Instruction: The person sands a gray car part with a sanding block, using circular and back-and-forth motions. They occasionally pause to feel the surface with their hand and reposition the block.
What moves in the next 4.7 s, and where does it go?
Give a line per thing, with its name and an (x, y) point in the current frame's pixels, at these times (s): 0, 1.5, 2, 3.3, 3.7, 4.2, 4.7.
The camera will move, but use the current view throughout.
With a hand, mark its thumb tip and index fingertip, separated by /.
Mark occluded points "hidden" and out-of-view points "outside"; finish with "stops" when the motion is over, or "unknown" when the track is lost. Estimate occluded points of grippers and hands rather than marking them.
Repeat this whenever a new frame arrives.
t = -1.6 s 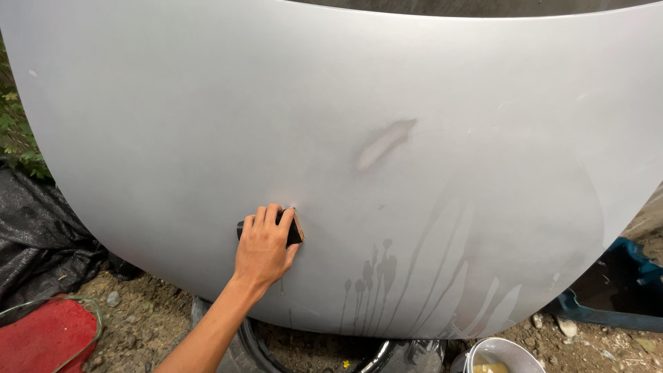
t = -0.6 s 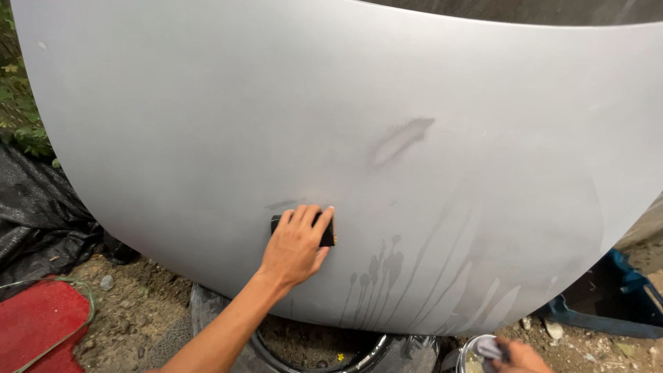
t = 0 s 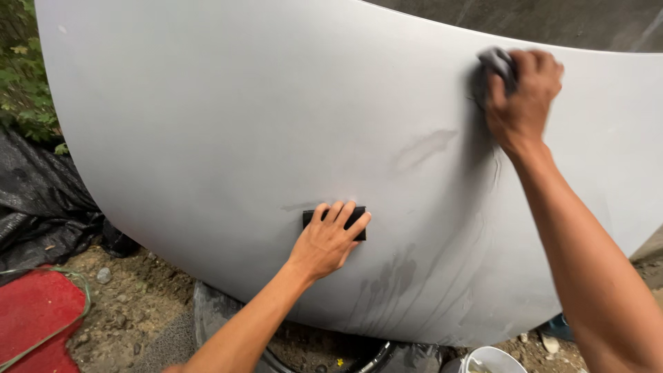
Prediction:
sanding block wrapped in black and yellow sandpaper: (336, 224) (331, 225) (330, 234) (347, 196) (345, 196) (346, 194) (361, 227)
gray wet rag: (497, 70) (458, 91) (400, 215) hidden (373, 110) (536, 250) outside
left hand: (354, 242)/(367, 215) (353, 244)/(365, 225) (346, 252)/(362, 237) (371, 213)/(372, 190) (366, 213)/(369, 189) (366, 212)/(368, 188) (375, 243)/(374, 210)
right hand: (498, 82)/(508, 66) (448, 86)/(451, 82) (378, 236)/(376, 220) unknown

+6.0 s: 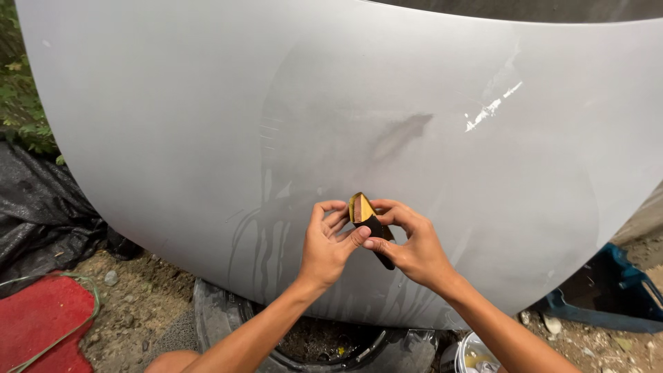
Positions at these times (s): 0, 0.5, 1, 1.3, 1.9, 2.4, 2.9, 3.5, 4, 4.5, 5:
sanding block wrapped in black and yellow sandpaper: (371, 226) (367, 210) (377, 237) (370, 240) (387, 195) (411, 130) (420, 115) (424, 114) (427, 116) (384, 178) (452, 133)
left hand: (364, 229)/(349, 204) (361, 231)/(359, 215) (372, 243)/(363, 225) (365, 239)/(355, 221) (348, 218)/(344, 196) (333, 227)/(329, 172) (332, 224)/(330, 172) (332, 227)/(329, 172) (333, 225)/(317, 169) stops
right hand: (365, 244)/(375, 226) (364, 238)/(369, 211) (381, 227)/(378, 222) (378, 231)/(370, 231) (380, 205)/(389, 186) (397, 144)/(404, 130) (406, 130)/(415, 118) (400, 135)/(405, 124) (408, 134)/(416, 126) (397, 168)/(402, 156) (416, 153)/(423, 142)

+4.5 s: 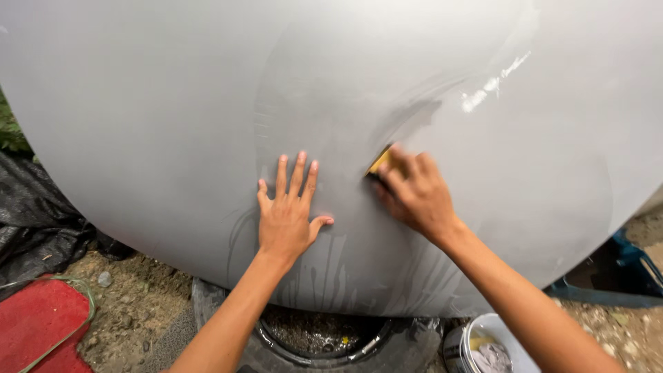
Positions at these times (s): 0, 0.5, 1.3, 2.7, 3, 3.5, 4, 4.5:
sanding block wrapped in black and yellow sandpaper: (388, 169) (461, 119) (423, 146) (391, 140) (375, 153) (429, 96) (393, 128) (385, 132)
right hand: (402, 158)/(407, 145) (422, 141)/(430, 130) (421, 155)/(431, 140) (392, 133)/(400, 123) (380, 137)/(388, 131) (398, 119)/(406, 110) (387, 128)/(404, 124) (384, 132)/(396, 125)

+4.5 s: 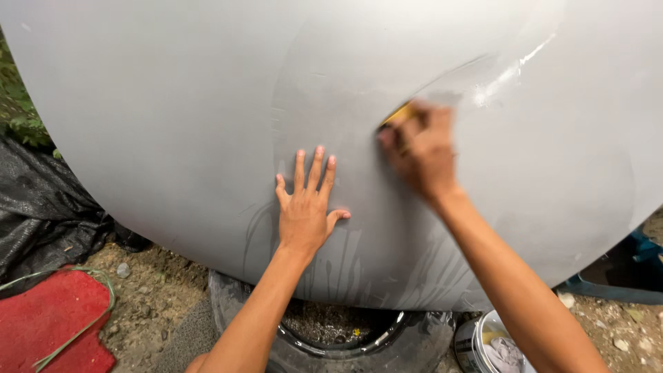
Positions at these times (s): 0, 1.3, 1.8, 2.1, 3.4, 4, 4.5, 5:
sanding block wrapped in black and yellow sandpaper: (402, 126) (423, 169) (502, 104) (406, 168) (379, 142) (371, 190) (438, 126) (552, 108)
right hand: (401, 127)/(413, 120) (421, 153)/(429, 143) (458, 121)/(474, 119) (404, 167)/(417, 160) (378, 141)/(386, 135) (362, 188)/(371, 176) (431, 133)/(445, 133) (515, 104)/(533, 101)

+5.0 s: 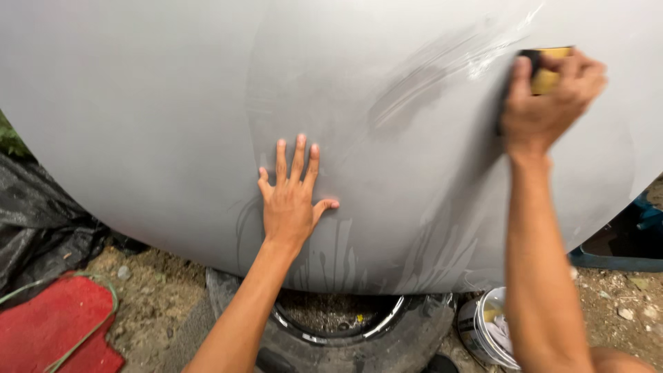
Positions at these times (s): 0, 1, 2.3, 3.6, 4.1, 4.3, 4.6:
sanding block wrapped in black and yellow sandpaper: (544, 76) (503, 73) (396, 151) (488, 44) (490, 59) (374, 138) (486, 76)
left hand: (339, 206)/(316, 146) (338, 204)/(316, 144) (336, 207)/(313, 147) (337, 205)/(298, 146) stops
right hand: (504, 74)/(523, 70) (470, 83)/(488, 78) (394, 153)/(408, 143) (452, 46)/(474, 42) (452, 67)/(469, 62) (374, 140)/(382, 131) (452, 95)/(465, 87)

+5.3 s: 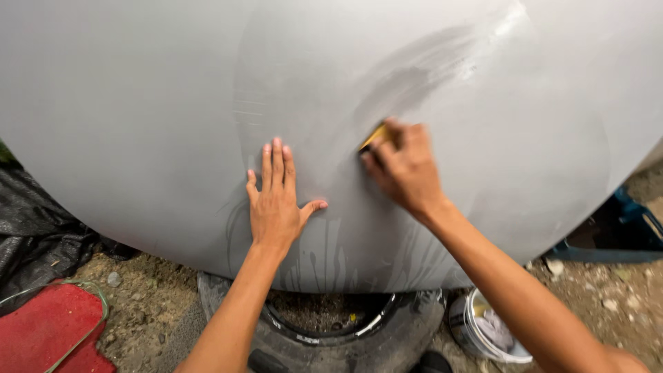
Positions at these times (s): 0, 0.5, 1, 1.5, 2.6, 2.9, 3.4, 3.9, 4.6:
sanding block wrapped in black and yellow sandpaper: (381, 143) (368, 172) (379, 100) (386, 81) (485, 157) (497, 160) (494, 159) (492, 159) (414, 212)
left hand: (329, 206)/(283, 147) (328, 204)/(284, 145) (333, 205)/(287, 145) (330, 205)/(285, 145) (327, 193)/(288, 143) (384, 191)/(377, 137) (399, 125)/(392, 72) (399, 179)/(384, 128) (385, 200)/(372, 170)
right hand: (381, 143)/(390, 131) (365, 174)/(373, 164) (368, 117)/(379, 104) (378, 102)/(391, 88) (465, 175)/(480, 158) (477, 167)/(499, 152) (473, 171)/(494, 154) (473, 169)/(494, 152) (417, 196)/(413, 186)

